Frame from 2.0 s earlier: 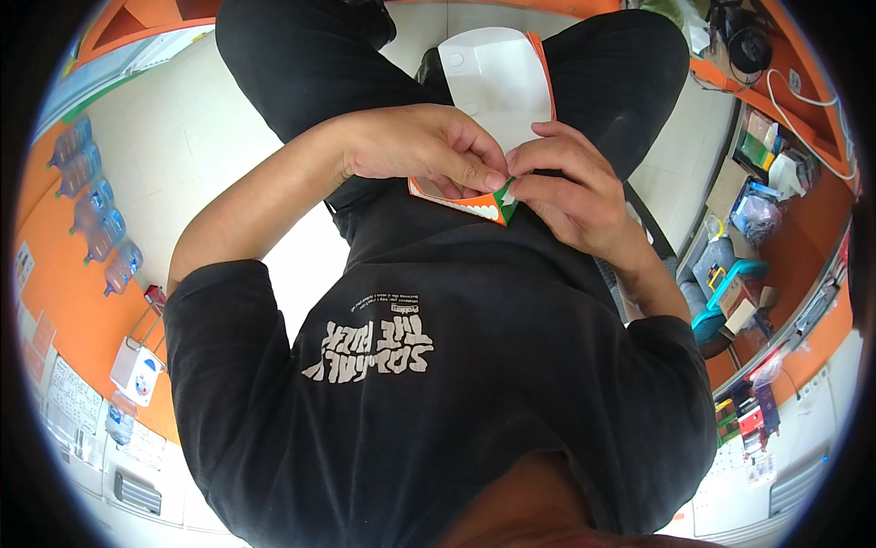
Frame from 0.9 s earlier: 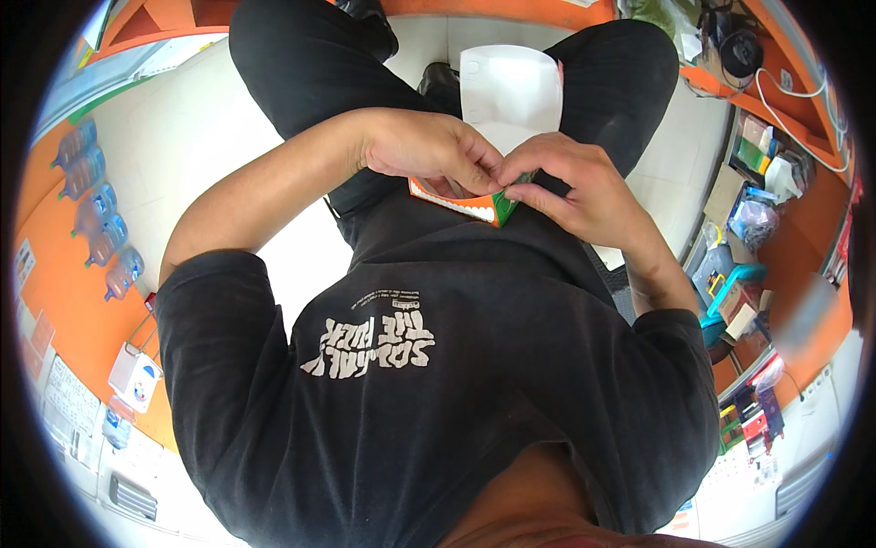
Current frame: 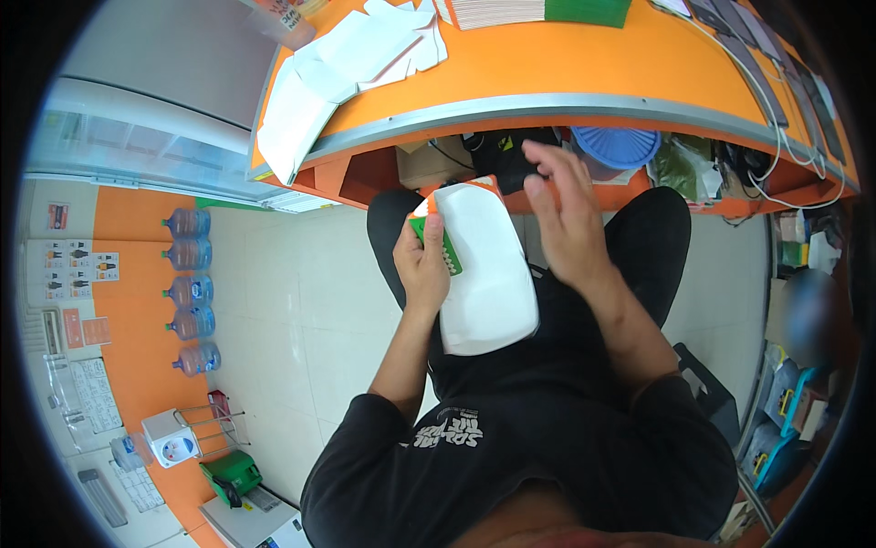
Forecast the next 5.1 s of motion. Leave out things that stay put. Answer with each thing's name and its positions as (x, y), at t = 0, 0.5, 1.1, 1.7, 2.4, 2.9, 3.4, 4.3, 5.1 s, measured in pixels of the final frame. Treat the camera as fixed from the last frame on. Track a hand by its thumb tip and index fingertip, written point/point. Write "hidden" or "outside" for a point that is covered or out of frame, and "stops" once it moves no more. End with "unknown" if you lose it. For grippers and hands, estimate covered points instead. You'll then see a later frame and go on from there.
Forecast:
green, yellow and orange paper food box: (479, 267) (523, 266) (526, 190) outside outside outside outside outside outside
green, yellow and orange paper food box: (331, 71) (331, 71) (331, 71) (331, 71) (331, 71) (331, 71) (331, 71) (313, 101) (305, 104)
left hand: (432, 214)/(442, 210) (472, 178)/(492, 193) (372, 162)/(445, 102) unknown
right hand: (527, 182)/(525, 155) (538, 158)/(535, 193) (605, 200)/(546, 190) unknown

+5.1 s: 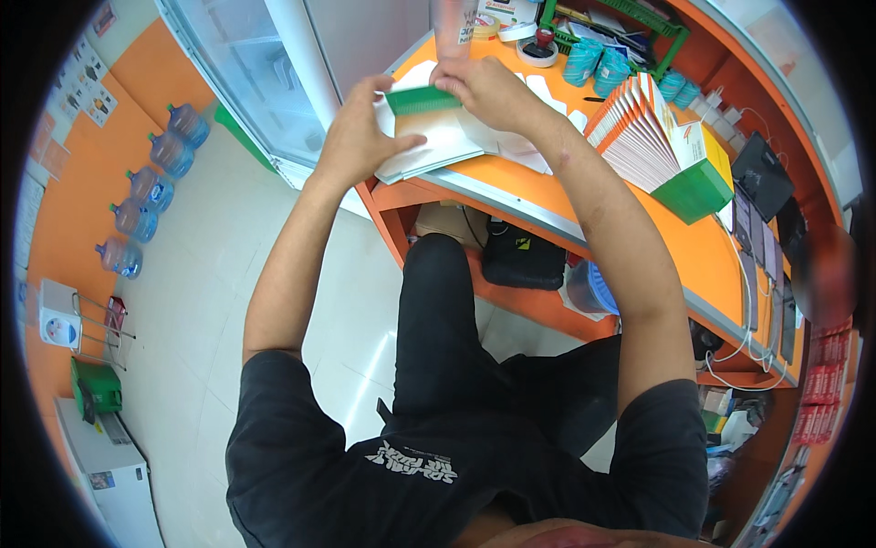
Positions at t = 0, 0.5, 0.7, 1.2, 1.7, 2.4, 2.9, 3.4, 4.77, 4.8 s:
green, yellow and orange paper food box: (441, 121) (766, 293) (661, 350) (620, 364) (629, 344) (596, 340) (577, 318) hidden (611, 292) (611, 293)
left hand: (422, 134)/(392, 87) (438, 175)/(447, 135) (529, 261)/(524, 238) (559, 322)/(555, 311) (577, 314)/(573, 303) (562, 317)/(562, 309) (531, 285)/(536, 282) (552, 273)/(548, 266) (576, 276)/(575, 271) (576, 276)/(575, 270)
right hand: (439, 84)/(438, 82) (572, 201)/(571, 162) (579, 328)/(594, 314) (579, 339)/(592, 336) (586, 326)/(598, 323) (563, 317)/(569, 308) (577, 287)/(585, 292) (572, 289)/(575, 285) (583, 285)/(581, 277) (581, 286)/(579, 278)

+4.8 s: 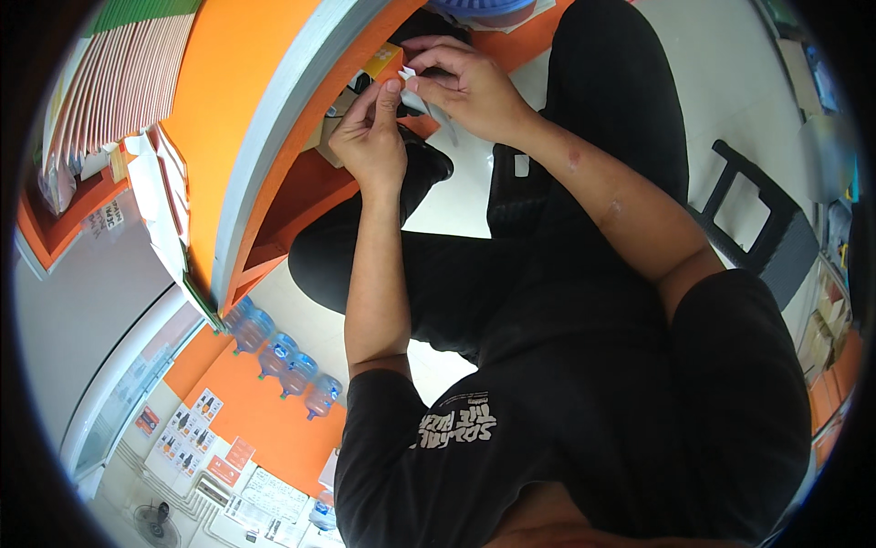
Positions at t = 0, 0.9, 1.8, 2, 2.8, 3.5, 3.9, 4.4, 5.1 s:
green, yellow and orange paper food box: (400, 85) (406, 95) (428, 110) (417, 106) (402, 123) (385, 111) (361, 126) (379, 117) (377, 130)
left hand: (394, 83)/(390, 73) (405, 88)/(397, 75) (453, 102)/(437, 83) (423, 92)/(417, 85) (383, 85)/(396, 78) (340, 127)/(347, 96) (392, 96)/(391, 94) (382, 95)/(378, 90) (396, 99)/(392, 89)
right hand: (414, 80)/(407, 70) (412, 81)/(403, 75) (425, 55)/(426, 62) (428, 46)/(426, 47) (414, 97)/(397, 85) (423, 77)/(409, 60) (414, 121)/(412, 88) (415, 76)/(422, 67) (414, 86)/(409, 75)

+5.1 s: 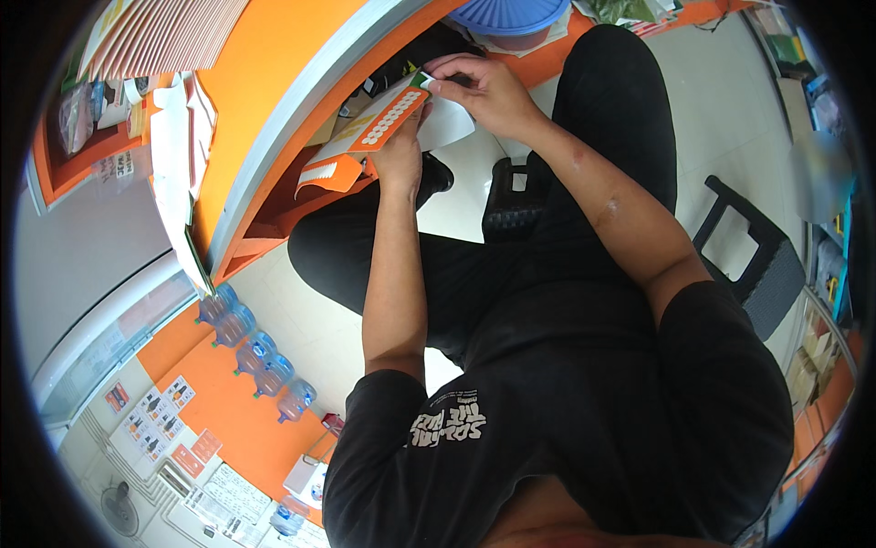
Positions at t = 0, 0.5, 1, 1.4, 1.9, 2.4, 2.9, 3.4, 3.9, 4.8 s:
green, yellow and orange paper food box: (393, 123) (392, 123) (400, 124) (423, 93) (443, 114) (423, 140) (415, 124) (425, 140) (415, 146) (439, 150)
left hand: (415, 97)/(412, 89) (416, 99)/(408, 91) (428, 104)/(419, 95) (434, 112)/(431, 105) (394, 86)/(405, 81) (393, 104)/(386, 99) (399, 108)/(393, 102) (423, 104)/(422, 100) (418, 103)/(414, 98) (420, 121)/(411, 119)
right hand: (433, 87)/(429, 77) (429, 91)/(425, 79) (439, 99)/(432, 94) (426, 102)/(436, 66) (439, 89)/(433, 74) (415, 91)/(414, 82) (438, 94)/(433, 84) (428, 94)/(422, 85) (428, 98)/(419, 92) (419, 99)/(415, 90)

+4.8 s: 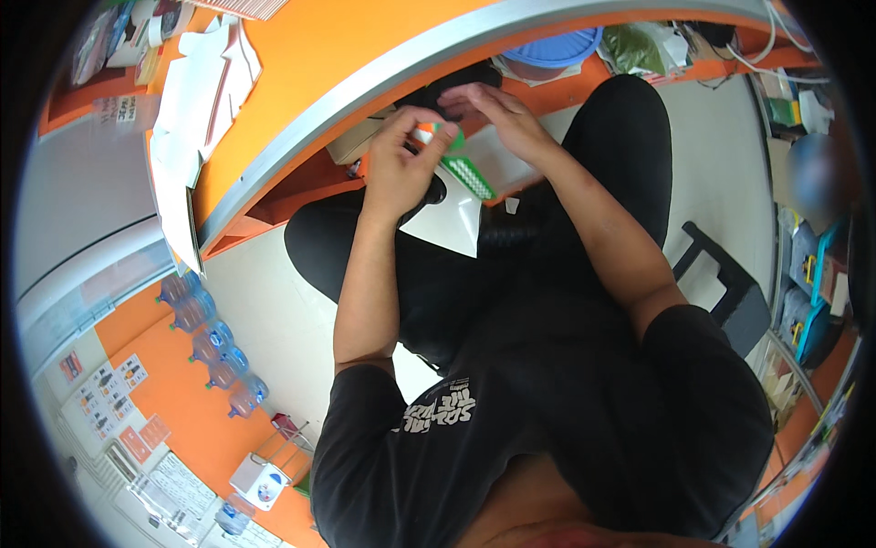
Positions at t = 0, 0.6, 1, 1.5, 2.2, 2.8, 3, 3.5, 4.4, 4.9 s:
green, yellow and orange paper food box: (463, 162) (442, 114) (443, 122) (443, 124) (449, 128) (453, 120) (479, 151) (487, 174) (491, 178) (475, 210)
left hand: (455, 130)/(445, 126) (423, 112)/(424, 110) (427, 122)/(431, 118) (429, 128)/(434, 126) (434, 138)/(438, 135) (456, 112)/(431, 97) (457, 106)/(444, 106) (415, 96)/(433, 102) (450, 113)/(456, 140) (350, 281)/(419, 168)
right hand: (452, 109)/(447, 99) (456, 121)/(460, 113) (454, 125)/(456, 119) (451, 131)/(453, 123) (447, 141)/(448, 133) (462, 112)/(447, 109) (475, 104)/(462, 99) (476, 84)/(464, 95) (515, 74)/(486, 94) (553, 178)/(499, 182)

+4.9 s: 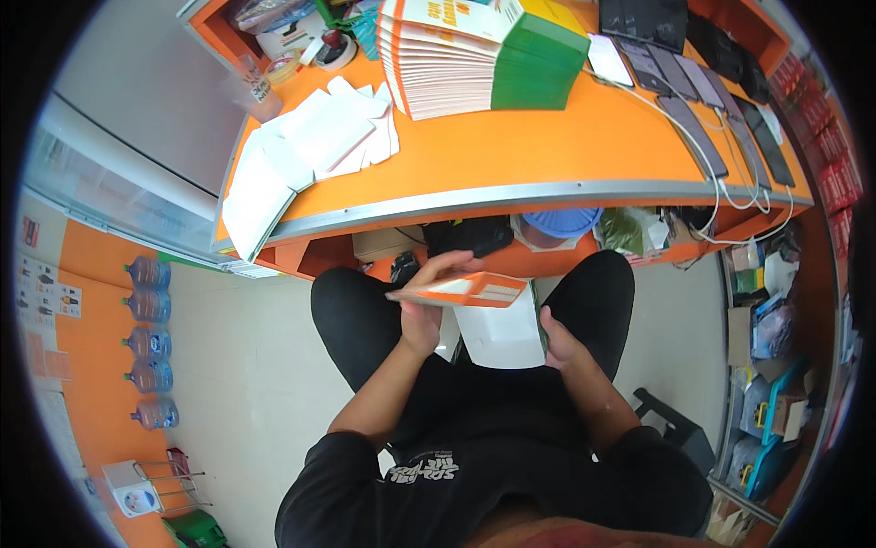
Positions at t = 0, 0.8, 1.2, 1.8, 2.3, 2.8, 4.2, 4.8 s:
green, yellow and orange paper food box: (486, 310) outside (515, 3) (499, 36) (506, 53) (507, 47) (489, 39) (489, 39)
green, yellow and orange paper food box: (292, 158) (292, 158) (292, 158) (292, 158) (292, 158) (292, 158) (222, 175) (457, 318)
left hand: (411, 307)/(464, 266) outside outside (478, 23)/(477, 21) (488, 42)/(480, 28) (488, 44)/(480, 28) (182, 192)/(174, 187) (390, 366)/(365, 352)
right hand: (540, 306)/(498, 306) (592, 37)/outside (563, 36)/outside (497, 28)/(503, 0) (502, 36)/(509, 0) (490, 24)/(506, 5) (207, 185)/(162, 157) (443, 379)/(434, 366)

